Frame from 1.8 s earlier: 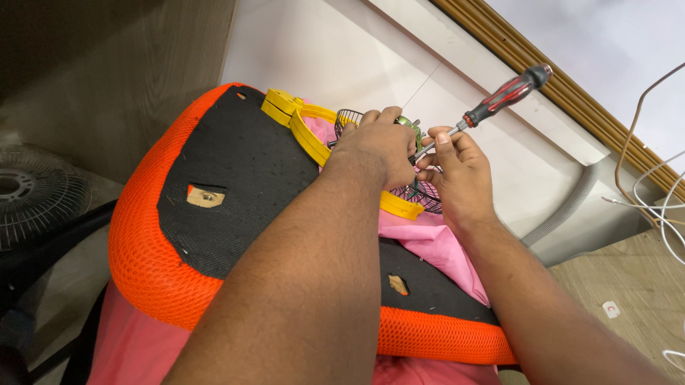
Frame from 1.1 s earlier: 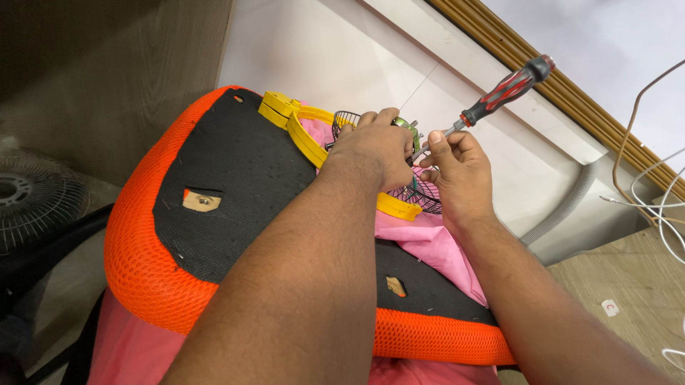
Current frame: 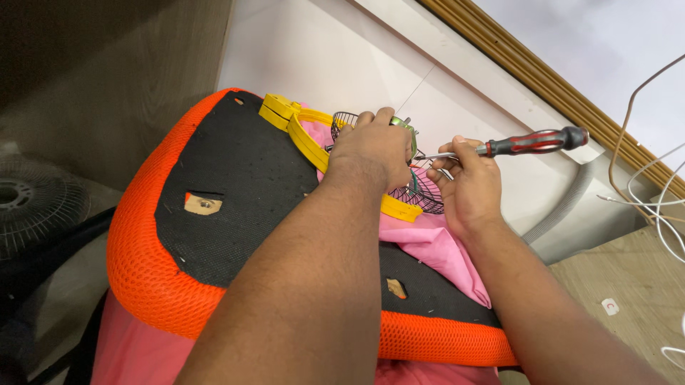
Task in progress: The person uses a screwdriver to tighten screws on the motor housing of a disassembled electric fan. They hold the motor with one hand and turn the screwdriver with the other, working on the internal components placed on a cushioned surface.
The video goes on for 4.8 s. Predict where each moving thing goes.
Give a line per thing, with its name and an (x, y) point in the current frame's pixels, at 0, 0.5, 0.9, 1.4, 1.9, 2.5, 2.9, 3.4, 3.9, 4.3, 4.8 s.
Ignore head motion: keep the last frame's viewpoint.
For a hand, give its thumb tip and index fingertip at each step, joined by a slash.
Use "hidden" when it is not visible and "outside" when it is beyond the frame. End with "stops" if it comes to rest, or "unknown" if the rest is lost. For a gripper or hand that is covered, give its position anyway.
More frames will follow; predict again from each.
red and black screwdriver: (505, 147) (506, 149) (497, 141) (452, 122) (430, 124) (434, 126) (434, 126) (428, 125) stops
metal fan motor with black wire guard: (404, 147) (406, 150) (405, 167) (406, 166) (404, 165) (404, 163) (405, 164) (405, 162) (403, 158) stops
dark metal screw: (412, 159) (415, 145) (418, 134) (421, 119) hidden hidden hidden hidden hidden hidden hidden
left hand: (394, 173)/(403, 158) (400, 167)/(393, 142) (408, 131)/(396, 121) (411, 103)/(397, 105) (382, 117)/(363, 112) (391, 127)/(372, 123) (390, 127)/(370, 121) (392, 126)/(374, 119) (380, 132)/(369, 109) (398, 164)/(376, 151) (381, 161)/(376, 154)
right hand: (460, 140)/(454, 145) (469, 140)/(459, 150) (465, 145)/(446, 141) (438, 146)/(423, 132) (421, 146)/(410, 132) (424, 148)/(412, 134) (426, 148)/(415, 134) (422, 146)/(409, 133) stops

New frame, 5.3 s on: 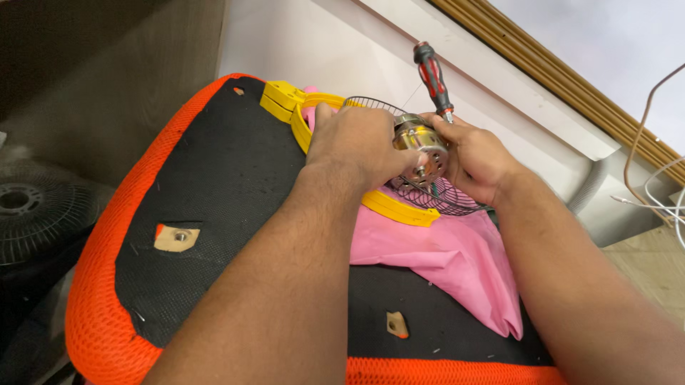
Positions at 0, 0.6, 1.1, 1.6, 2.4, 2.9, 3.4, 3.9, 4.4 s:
red and black screwdriver: (439, 94) (439, 104) (434, 115) (432, 117) (440, 116) (436, 115) (439, 110) (438, 105) (436, 103)
metal fan motor with black wire guard: (418, 150) (418, 141) (407, 144) (406, 145) (413, 151) (419, 159) (421, 167) stops
left hand: (422, 165)/(387, 153) (435, 109)/(394, 114) (398, 146)/(384, 125) (394, 164)/(381, 126) (403, 156)/(395, 134) (409, 153)/(411, 136) (412, 124)/(424, 99) (419, 113)/(414, 104) (424, 116)/(418, 104)
right hand: (437, 116)/(410, 120) (430, 125)/(408, 132) (428, 139)/(409, 147) (425, 139)/(403, 149) (430, 139)/(411, 142) (432, 138)/(411, 137) (433, 134)/(408, 137) (432, 127)/(407, 131) (431, 125)/(406, 131)

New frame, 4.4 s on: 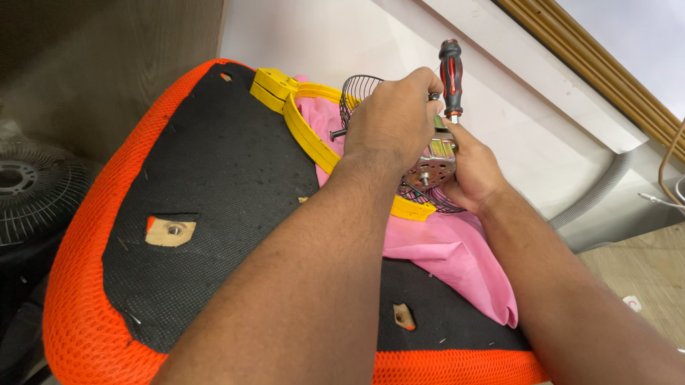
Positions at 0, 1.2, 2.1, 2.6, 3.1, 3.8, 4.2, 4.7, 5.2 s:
red and black screwdriver: (452, 93) (451, 93) (541, 70) (538, 57) (524, 29) (518, 28) (535, 48) (503, 88) (473, 82)
dark metal screw: (432, 96) (431, 104) (430, 105) (428, 107) (427, 111) (423, 112) (429, 112) (430, 111) (434, 112)
left hand: (439, 107)/(433, 94) (434, 113)/(431, 101) (425, 116)/(421, 114) (424, 117)/(420, 115) (421, 120)/(417, 114) (427, 123)/(418, 117) (430, 123)/(414, 120) (423, 117)/(420, 112) (428, 119)/(417, 120)
right hand: (445, 117)/(418, 122) (447, 121)/(426, 125) (507, 65)/(481, 79) (506, 55)/(480, 60) (484, 46)/(461, 45) (463, 60)/(463, 58) (485, 69)/(482, 72) (467, 104)/(453, 108) (449, 109)/(433, 113)

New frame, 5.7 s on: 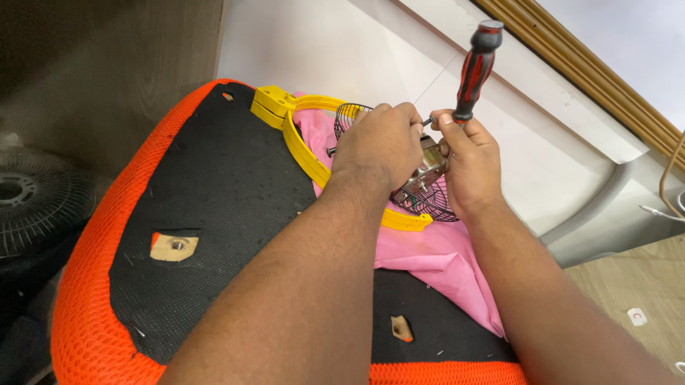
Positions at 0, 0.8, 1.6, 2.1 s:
left hand: (419, 127)/(412, 132) (411, 139)/(411, 119) (409, 143)/(412, 121) (422, 138)/(410, 130)

